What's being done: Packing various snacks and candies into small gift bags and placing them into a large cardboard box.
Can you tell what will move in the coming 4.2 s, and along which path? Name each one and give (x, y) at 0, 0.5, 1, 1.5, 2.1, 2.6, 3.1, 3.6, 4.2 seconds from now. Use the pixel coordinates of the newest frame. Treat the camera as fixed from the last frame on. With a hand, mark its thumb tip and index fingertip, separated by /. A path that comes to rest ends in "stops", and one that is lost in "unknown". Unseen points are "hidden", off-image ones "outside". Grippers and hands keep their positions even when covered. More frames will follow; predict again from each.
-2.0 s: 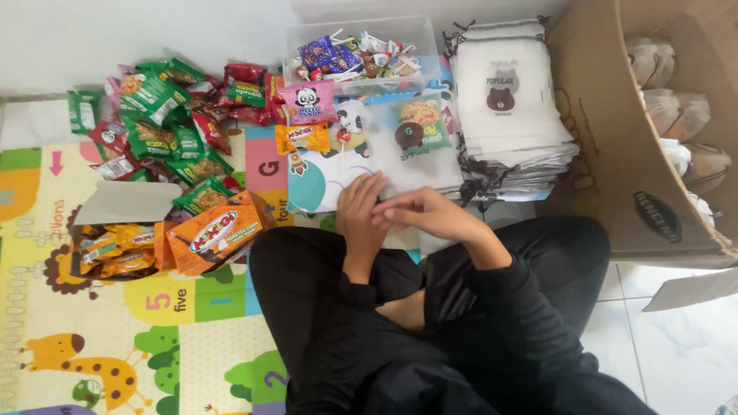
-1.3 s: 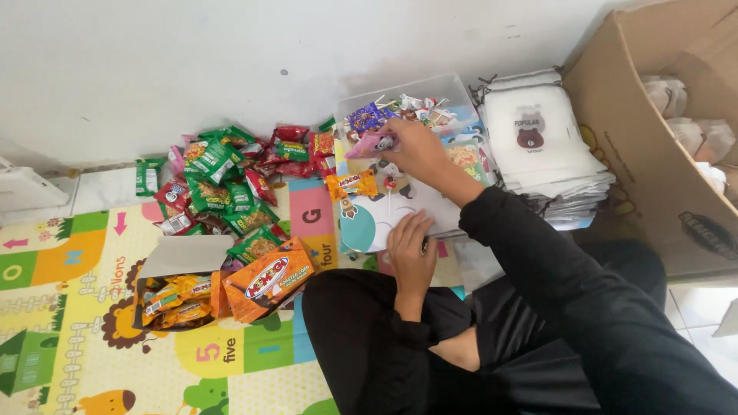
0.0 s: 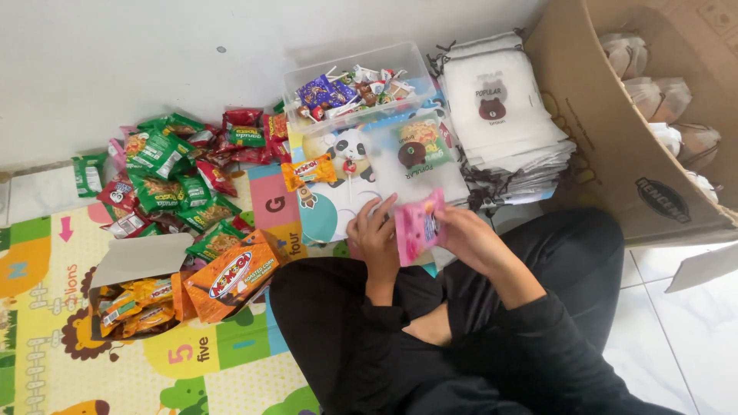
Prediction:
pink Hello Panda snack packet: (420, 227) (428, 206) (404, 189) (388, 158) (403, 152) (402, 148) (401, 151) (405, 153) (408, 144)
left hand: (411, 212)/(407, 210) (410, 214)/(411, 205) (405, 218)/(411, 194) (407, 219)/(418, 197) (405, 218)/(417, 198) (428, 162)/(407, 134) (440, 201)/(441, 167) (429, 215)/(437, 188) (398, 209)/(408, 179)
right hand: (437, 209)/(426, 215) (449, 213)/(444, 216) (431, 201)/(419, 199) (424, 187)/(407, 181) (443, 185)/(429, 177) (447, 209)/(462, 218) (456, 196)/(447, 202) (456, 192)/(432, 176) (473, 177)/(460, 151)

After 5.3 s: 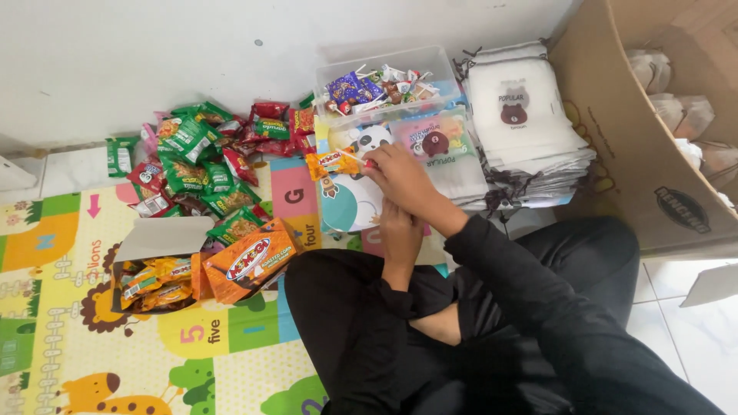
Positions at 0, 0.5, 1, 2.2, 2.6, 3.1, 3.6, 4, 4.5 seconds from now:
pink Hello Panda snack packet: (423, 137) (423, 137) (423, 137) (423, 137) (423, 137) (437, 168) (439, 171) (444, 162) (444, 162)
red lollipop: (369, 166) (469, 237) (470, 217) (482, 215) (471, 201) (460, 213) hidden hidden hidden
frosted bear drawstring bag with snacks: (442, 159) (444, 157) (447, 154) (446, 161) (452, 175) stops
left hand: (417, 204)/(414, 193) (434, 205)/(439, 193) (432, 202)/(437, 193) (442, 208)/(449, 192) (458, 221)/(469, 211) (467, 227)/(477, 218) (467, 227)/(474, 213) (429, 236)/(436, 207) (367, 212)/(354, 193)
right hand: (366, 173)/(365, 160) (474, 248)/(471, 225) (476, 222)/(474, 213) (491, 221)/(491, 216) (482, 220)/(477, 215) (465, 213)/(461, 199) (457, 224)/(453, 207) (477, 239)/(479, 208) (494, 261)/(476, 246)

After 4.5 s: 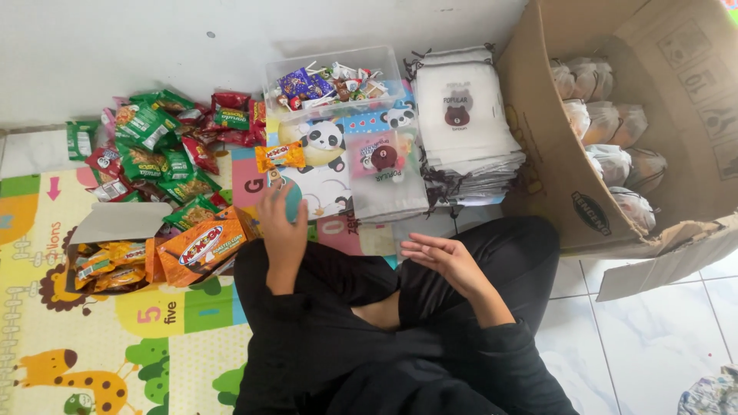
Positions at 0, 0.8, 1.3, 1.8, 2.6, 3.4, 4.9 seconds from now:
pink Hello Panda snack packet: (374, 156) (374, 156) (374, 156) (374, 156) (367, 154) (366, 149) (384, 145)
small orange Momogi snack packet: (280, 156) (323, 179) (409, 250) (384, 217) (374, 187) (371, 177) (389, 175)
left hand: (305, 200)/(292, 181) (298, 180)/(300, 183) (373, 222)/(368, 215) (367, 214)/(373, 198) (368, 218)/(372, 202) (379, 218)/(371, 202) (308, 208)/(312, 200)
right hand: (425, 248)/(412, 234) (416, 263)/(403, 251) (415, 251)/(414, 242) (393, 209)/(403, 208) (374, 209)/(387, 202) (389, 231)/(388, 225) (513, 180)/(511, 178)

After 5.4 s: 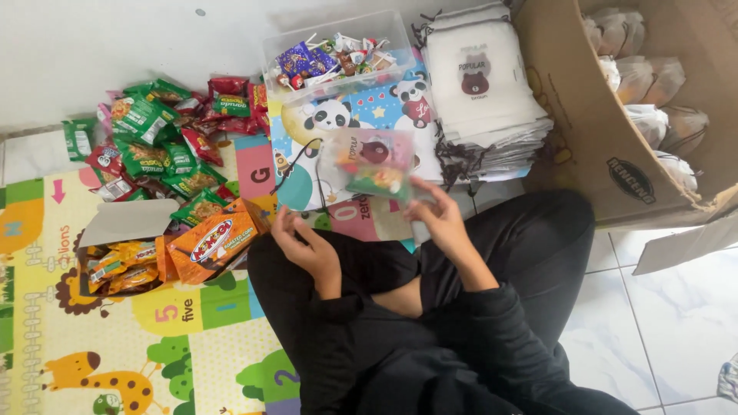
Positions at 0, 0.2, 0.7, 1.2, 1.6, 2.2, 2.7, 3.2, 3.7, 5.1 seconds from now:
pink Hello Panda snack packet: (383, 150) (371, 181) (376, 176) (384, 162) (387, 160) (392, 161) (390, 164) (385, 174) (386, 174) (484, 246)
frosted bear drawstring bag with snacks: (371, 163) (356, 165) (362, 161) (368, 152) (372, 149) (376, 150) (375, 153) (372, 160) (372, 163) (469, 229)
left hand: (296, 220)/(282, 207) (336, 220)/(314, 206) (344, 212)/(332, 197) (345, 198)/(339, 185) (342, 198)/(342, 185) (351, 197)/(349, 186) (342, 202)/(341, 190) (320, 196)/(338, 194) (324, 192)/(332, 186) (412, 229)/(413, 243)
right hand: (412, 203)/(415, 177) (396, 218)/(390, 203) (395, 199)/(399, 180) (405, 193)/(411, 178) (410, 187)/(415, 179) (414, 187)/(431, 166) (418, 189)/(415, 185) (415, 196)/(415, 177) (400, 200)/(408, 174) (541, 208)/(523, 204)

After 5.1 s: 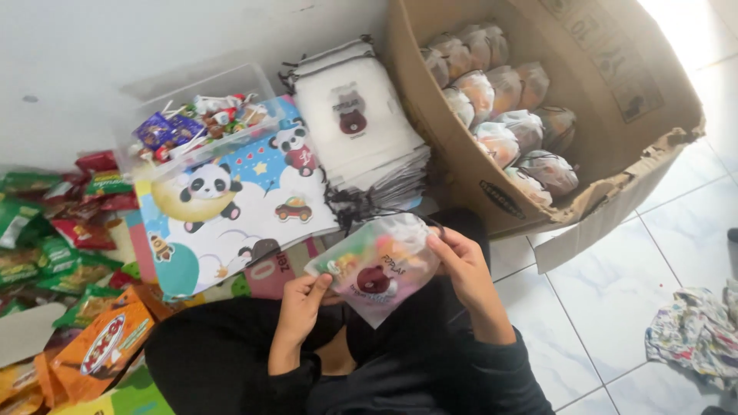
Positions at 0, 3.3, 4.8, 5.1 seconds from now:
frosted bear drawstring bag with snacks: (378, 271) (578, 148) (594, 113) (594, 113)
right hand: (435, 241)/(420, 238) (546, 157)/(553, 157) (515, 187)/(511, 189) (520, 191)/(518, 179)

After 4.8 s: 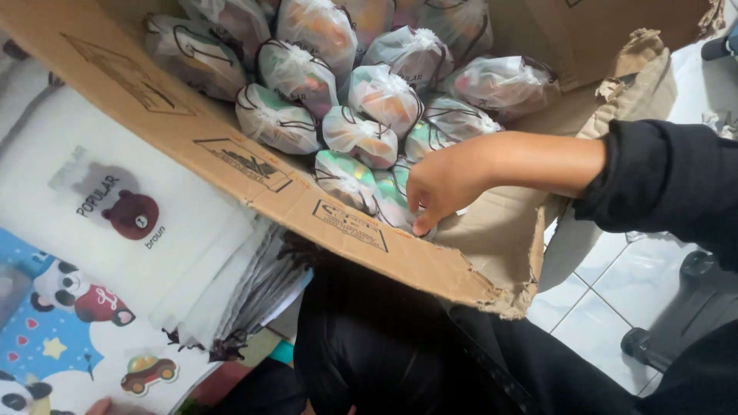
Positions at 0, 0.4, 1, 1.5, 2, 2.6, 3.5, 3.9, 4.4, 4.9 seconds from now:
frosted bear drawstring bag with snacks: (503, 88) (503, 88) (503, 88) (494, 72) (497, 79) (505, 88) (504, 84) (509, 75) stops
empty frosted bear drawstring bag: (130, 212) (130, 212) (130, 212) (130, 212) (130, 212) (130, 212) (130, 212) (130, 212) (130, 212) (159, 250)
right hand: (418, 231)/(417, 209) (432, 173)/(423, 155) (454, 148)/(450, 129) (500, 91)/(506, 44) (478, 76)/(468, 67) (498, 75)/(469, 81) (492, 81)/(460, 61) (498, 50)/(459, 10) outside (190, 312)/(188, 298)

